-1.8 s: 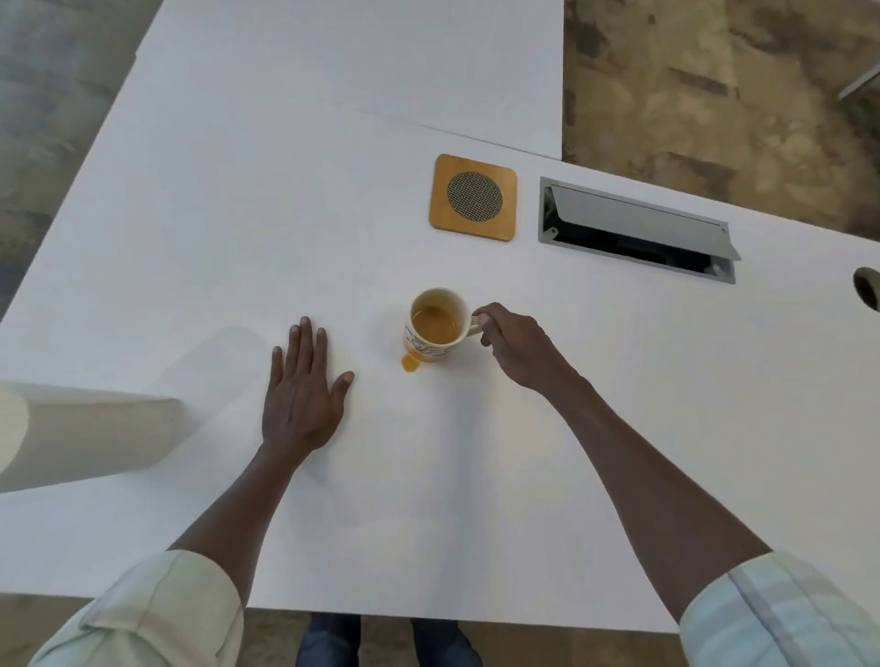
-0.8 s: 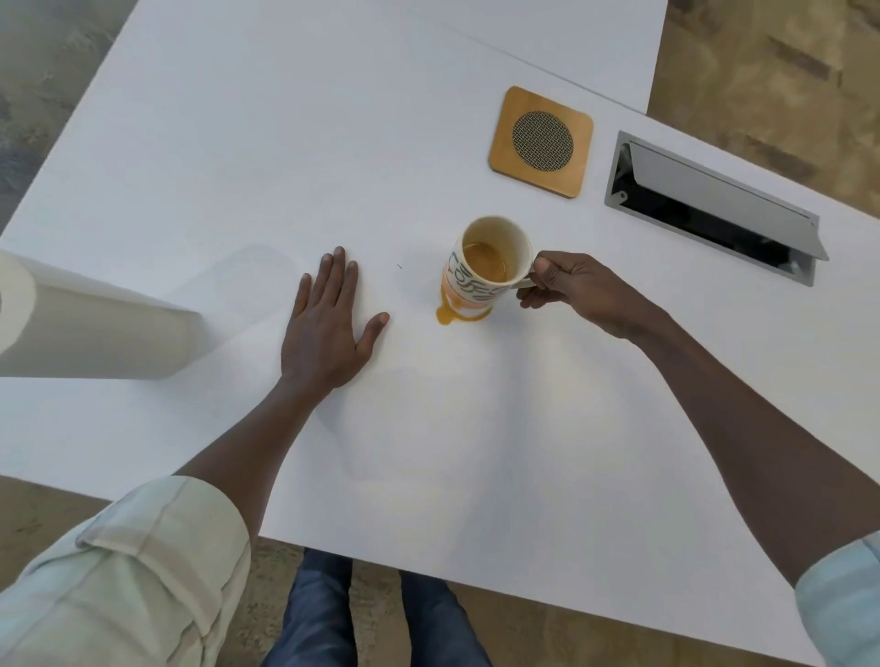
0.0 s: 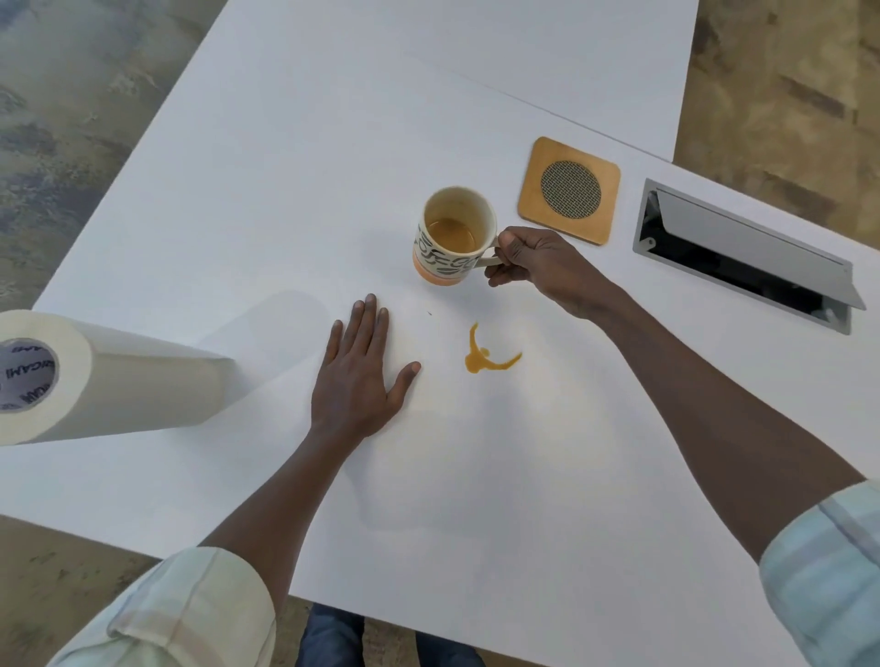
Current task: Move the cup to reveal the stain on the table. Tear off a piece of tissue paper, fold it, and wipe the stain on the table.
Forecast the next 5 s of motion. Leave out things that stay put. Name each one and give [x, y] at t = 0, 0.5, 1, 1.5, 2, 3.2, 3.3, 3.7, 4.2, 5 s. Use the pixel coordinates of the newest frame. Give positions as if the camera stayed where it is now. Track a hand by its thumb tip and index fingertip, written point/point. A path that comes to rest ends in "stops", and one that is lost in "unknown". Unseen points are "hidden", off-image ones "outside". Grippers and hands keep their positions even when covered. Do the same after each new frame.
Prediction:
patterned mug with tea: [452, 237] [391, 207] [377, 208] stops
white paper towel roll: [104, 377] [104, 377] [104, 377] [104, 377] [104, 377] [126, 372] [134, 371] [132, 375] [83, 371] [8, 436]
white paper towel sheet: hidden hidden hidden hidden hidden hidden hidden [190, 346] [203, 379] [232, 408]
left hand: [409, 360]/[375, 309] [410, 360]/[375, 310] [414, 361]/[375, 309] [414, 362]/[375, 311] [358, 337]/[352, 297] [133, 381]/[22, 282] [128, 391]/[56, 278] [178, 365]/[93, 307] [141, 403]/[71, 294] [80, 442]/[52, 341]
right hand: [499, 236]/[498, 266] [436, 206]/[440, 234] [420, 207]/[424, 234] [436, 205]/[441, 216] [432, 302]/[427, 301] [146, 355]/[167, 278] [149, 335]/[166, 282] [200, 321]/[201, 321] [254, 364]/[246, 372] [335, 389]/[336, 407]

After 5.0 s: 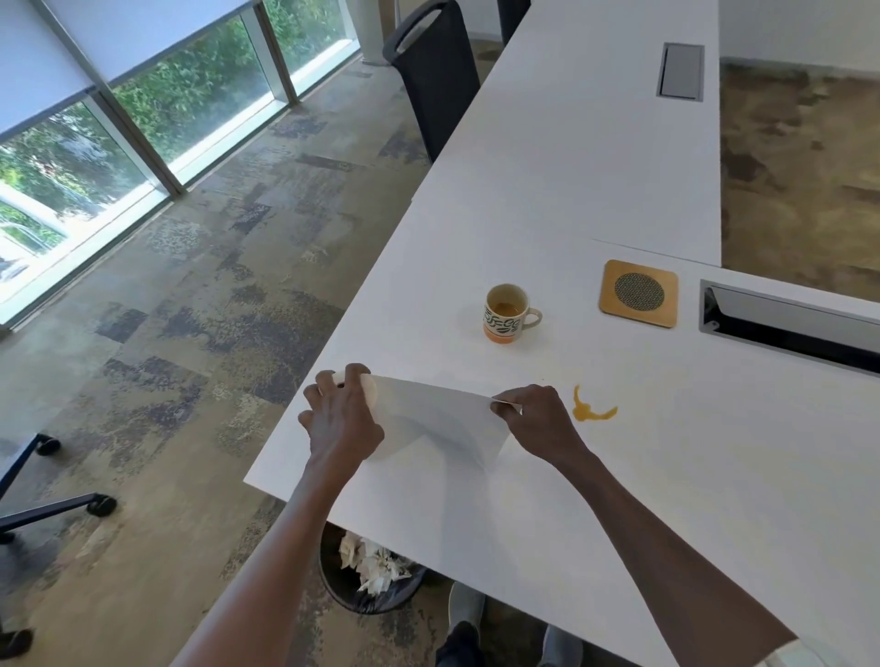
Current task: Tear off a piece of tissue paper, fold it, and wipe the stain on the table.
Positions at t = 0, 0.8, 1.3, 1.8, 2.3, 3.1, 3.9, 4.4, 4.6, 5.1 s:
white paper towel roll: [369, 406] [357, 414] [345, 414] [359, 415] stops
white paper towel sheet: [440, 417] [434, 423] [449, 419] [495, 418] [534, 397] [589, 386] [613, 383] [616, 402] [616, 400] [610, 394]
left hand: [367, 430]/[361, 376] [348, 426]/[351, 377] [333, 423]/[324, 370] [349, 420]/[343, 370] [413, 420]/[370, 344] [523, 370]/[525, 360] [522, 314]/[559, 340] [564, 363]/[560, 367] [554, 361]/[557, 364] [544, 356]/[549, 355]
right hand: [498, 406]/[499, 419] [499, 414]/[491, 419] [511, 417]/[516, 432] [562, 431]/[556, 437] [592, 418]/[588, 413] [668, 398]/[651, 390] [693, 386]/[681, 372] [716, 391]/[682, 385] [724, 400]/[679, 387] [733, 360]/[682, 363]

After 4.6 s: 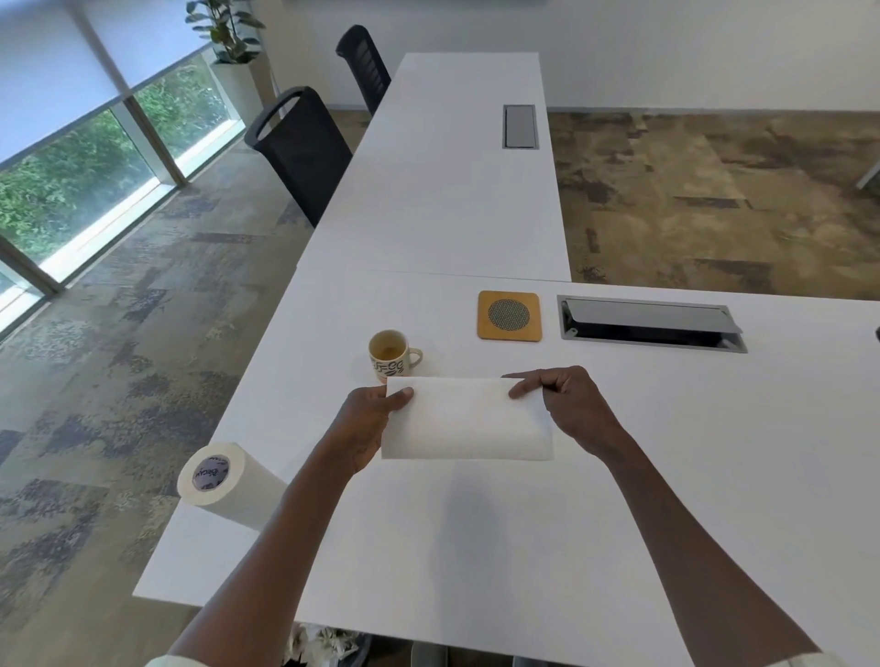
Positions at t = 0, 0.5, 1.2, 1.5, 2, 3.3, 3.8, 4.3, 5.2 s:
white paper towel sheet: [467, 418] [467, 413] [477, 476] [478, 476] [475, 461] [477, 434] stops
left hand: [410, 395]/[417, 396] [407, 392]/[414, 390] [425, 472]/[429, 465] [432, 465]/[437, 461] [434, 449]/[439, 445] [449, 444]/[458, 414] [456, 442]/[454, 409] [437, 450]/[439, 417] [348, 475]/[328, 461]
right hand: [550, 398]/[511, 395] [548, 363]/[517, 373] [521, 476]/[524, 461] [521, 465]/[519, 460] [518, 444]/[517, 441] [482, 455]/[482, 419] [470, 448]/[466, 411] [468, 441]/[501, 414] [458, 432]/[471, 416]

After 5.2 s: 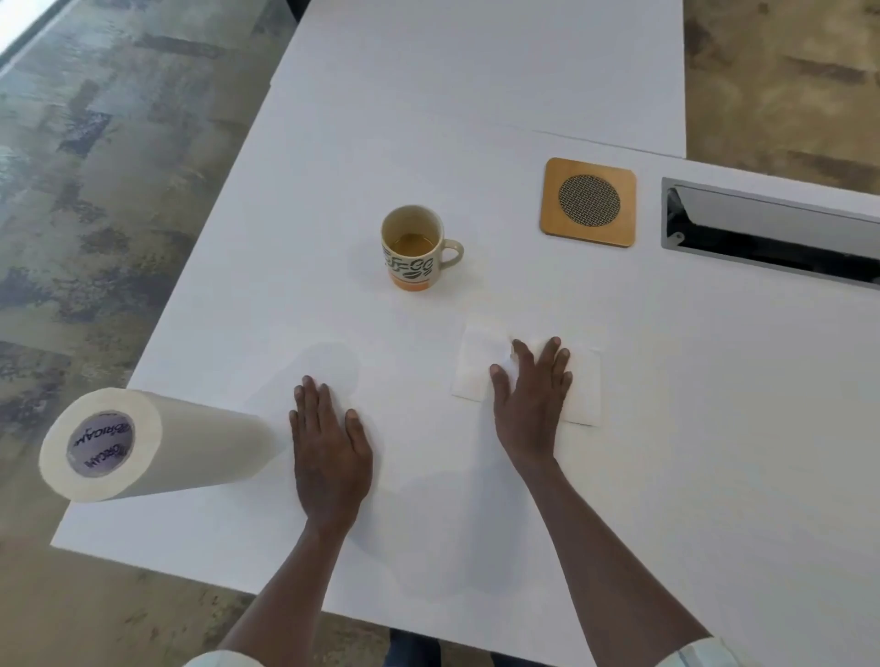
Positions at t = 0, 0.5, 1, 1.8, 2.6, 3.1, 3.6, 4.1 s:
white paper towel sheet: [525, 374] [522, 367] [520, 362] [483, 408] [512, 353] [513, 338] [459, 393] [563, 350]
right hand: [500, 369]/[520, 346] [523, 367]/[547, 342] [530, 368]/[554, 343] [505, 417]/[498, 373] [534, 354]/[531, 350] [512, 362]/[514, 323] [484, 432]/[455, 387] [567, 380]/[565, 344]

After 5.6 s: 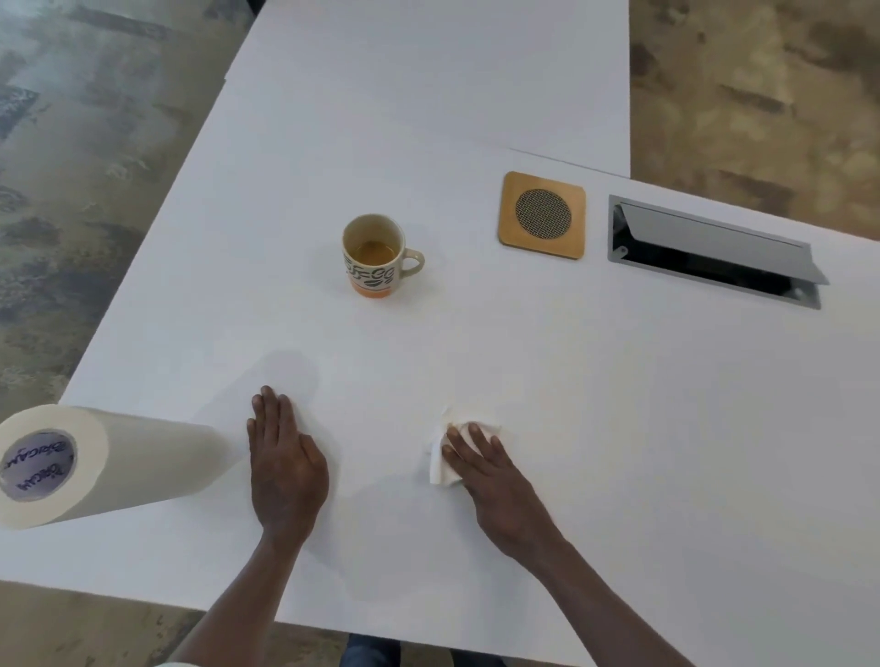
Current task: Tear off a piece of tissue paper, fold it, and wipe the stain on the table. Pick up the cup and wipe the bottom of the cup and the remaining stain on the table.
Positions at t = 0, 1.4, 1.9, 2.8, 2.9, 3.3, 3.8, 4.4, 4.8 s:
white paper towel sheet: [457, 451] [429, 412] [444, 413] [482, 358] [480, 356] [493, 370] [504, 363] [502, 349] [483, 331]
left hand: [289, 439]/[275, 403] [387, 437]/[396, 413] [418, 380]/[447, 400] [466, 356]/[480, 353] [464, 354]/[475, 350] [451, 314]/[447, 310] [422, 250]/[432, 261] [409, 254]/[424, 255] [365, 287]/[381, 290]
right hand: [488, 476]/[450, 438] [460, 414]/[435, 411] [466, 432]/[446, 402] [476, 355]/[462, 352] [479, 352]/[468, 354] [505, 354]/[504, 382] [521, 367]/[516, 359] [518, 355]/[512, 351] [496, 341]/[494, 330]

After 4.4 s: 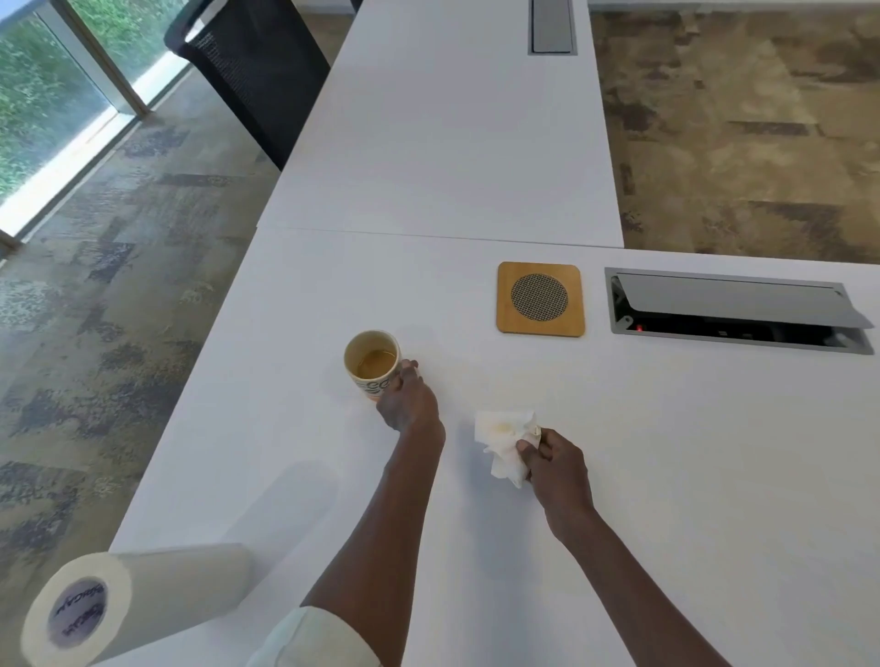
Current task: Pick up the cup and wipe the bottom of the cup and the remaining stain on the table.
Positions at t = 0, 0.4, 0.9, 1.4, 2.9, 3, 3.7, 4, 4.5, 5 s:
patterned mug with tea: [373, 363] [359, 371] [321, 363] [286, 355] [287, 368] [285, 365] [290, 358] [285, 361] [293, 370] [316, 393]
white paper towel sheet: [506, 443] [485, 426] [414, 384] [388, 361] [356, 420] [378, 413] [354, 441] [373, 375] [363, 457] [388, 413]
left hand: [407, 361]/[419, 362] [367, 398]/[381, 400] [307, 391]/[327, 407] [272, 385]/[293, 400] [273, 396]/[293, 418] [271, 394]/[291, 414] [275, 385]/[296, 406] [269, 388]/[291, 404] [274, 400]/[300, 417] [291, 425]/[318, 448]
right hand: [523, 447]/[516, 444] [500, 435]/[496, 424] [440, 399]/[421, 371] [391, 377]/[384, 365] [385, 435]/[348, 409] [409, 422]/[376, 394] [395, 449]/[349, 429] [404, 390]/[373, 368] [382, 471]/[361, 453] [390, 425]/[391, 398]

